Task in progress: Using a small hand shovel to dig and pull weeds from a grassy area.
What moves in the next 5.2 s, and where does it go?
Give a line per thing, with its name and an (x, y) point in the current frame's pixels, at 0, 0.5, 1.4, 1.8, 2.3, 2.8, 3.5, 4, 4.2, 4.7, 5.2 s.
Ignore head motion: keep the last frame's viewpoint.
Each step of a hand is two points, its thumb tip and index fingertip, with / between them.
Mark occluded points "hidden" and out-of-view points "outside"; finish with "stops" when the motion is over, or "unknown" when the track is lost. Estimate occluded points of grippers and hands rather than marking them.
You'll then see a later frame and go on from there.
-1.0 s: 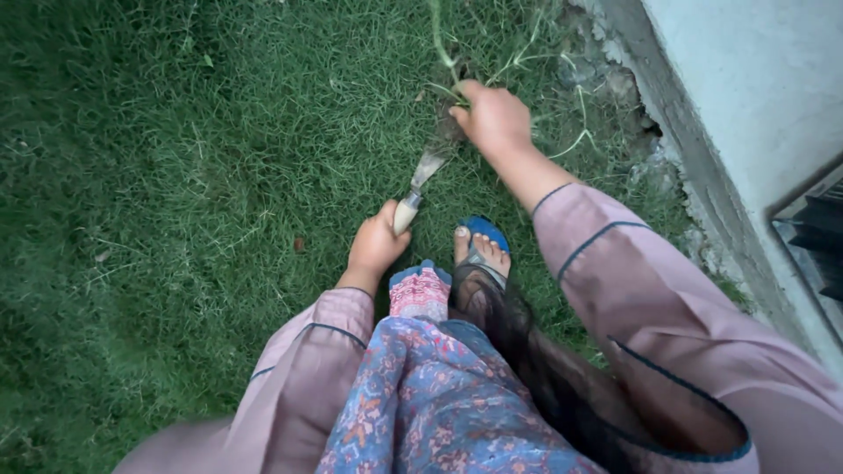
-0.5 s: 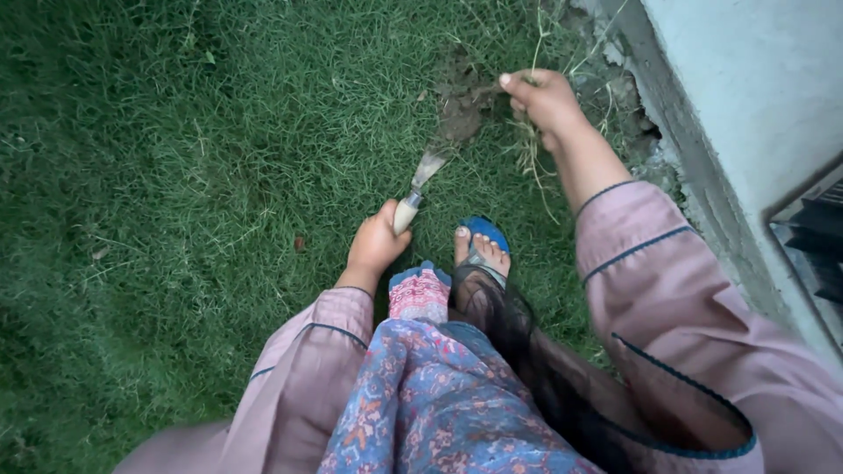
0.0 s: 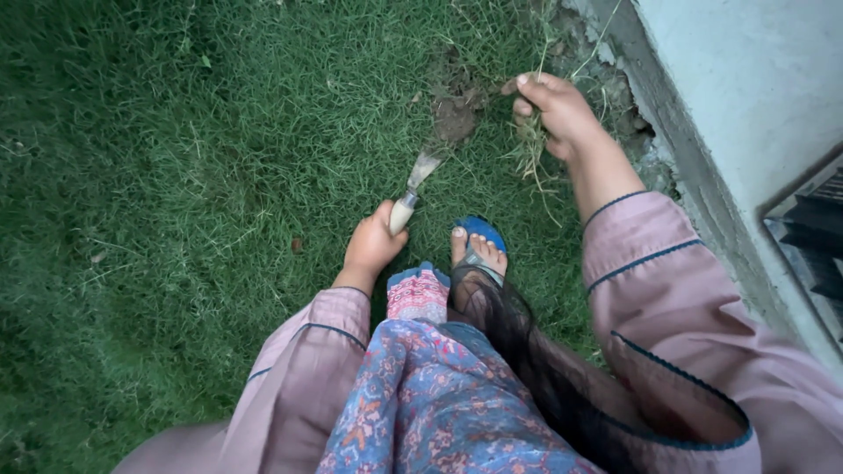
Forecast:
small hand shovel with wooden handle: (412, 190) (412, 190) (414, 192) (413, 192) (412, 194) (439, 171) (386, 145) (444, 157) (432, 147) (402, 152) (339, 185)
bunch of stringy green weeds: (535, 115) (533, 113) (537, 115) (538, 117) (544, 129) (522, 134) (548, 120) (579, 131) (575, 133) (568, 116) (537, 95)
left hand: (404, 231)/(396, 211) (405, 230)/(396, 213) (406, 233)/(396, 215) (406, 233)/(395, 215) (405, 235)/(394, 216) (439, 220)/(433, 202) (384, 226)/(387, 183) (433, 191)/(424, 205) (419, 188)/(405, 204) (400, 196)/(393, 214) (322, 229)/(296, 245)
right hand: (518, 78)/(509, 91) (518, 93)/(515, 81) (525, 94)/(519, 87) (520, 110)/(528, 90) (533, 112)/(536, 97) (480, 158)/(454, 128) (528, 127)/(512, 113) (579, 127)/(571, 124) (572, 130)/(559, 130) (560, 113)/(555, 120) (541, 112)/(555, 58)

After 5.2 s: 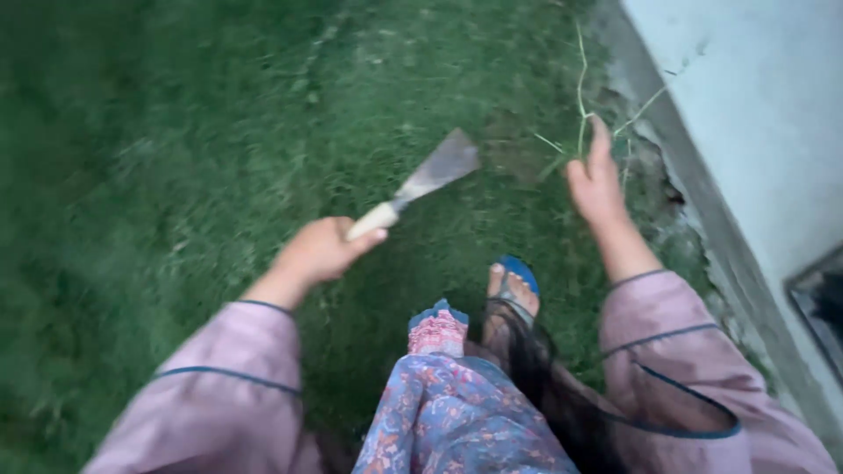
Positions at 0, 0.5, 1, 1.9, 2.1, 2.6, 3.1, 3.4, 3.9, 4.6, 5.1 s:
small hand shovel with wooden handle: (400, 201) (176, 271) (88, 248) (128, 205) (81, 182) outside outside outside outside outside outside
bunch of stringy green weeds: (581, 147) (470, 115) (347, 133) (403, 38) (397, 2) outside outside outside outside outside outside
left hand: (382, 235)/(353, 250) (178, 311)/(182, 341) (93, 293)/(111, 328) (138, 251)/(168, 281) (88, 241)/(126, 288) outside outside (47, 469)/(79, 460) outside outside outside
right hand: (583, 162)/(600, 119) (451, 141)/(475, 137) (336, 179)/(352, 157) (380, 87)/(409, 62) (359, 70)/(404, 37) outside outside outside outside outside outside

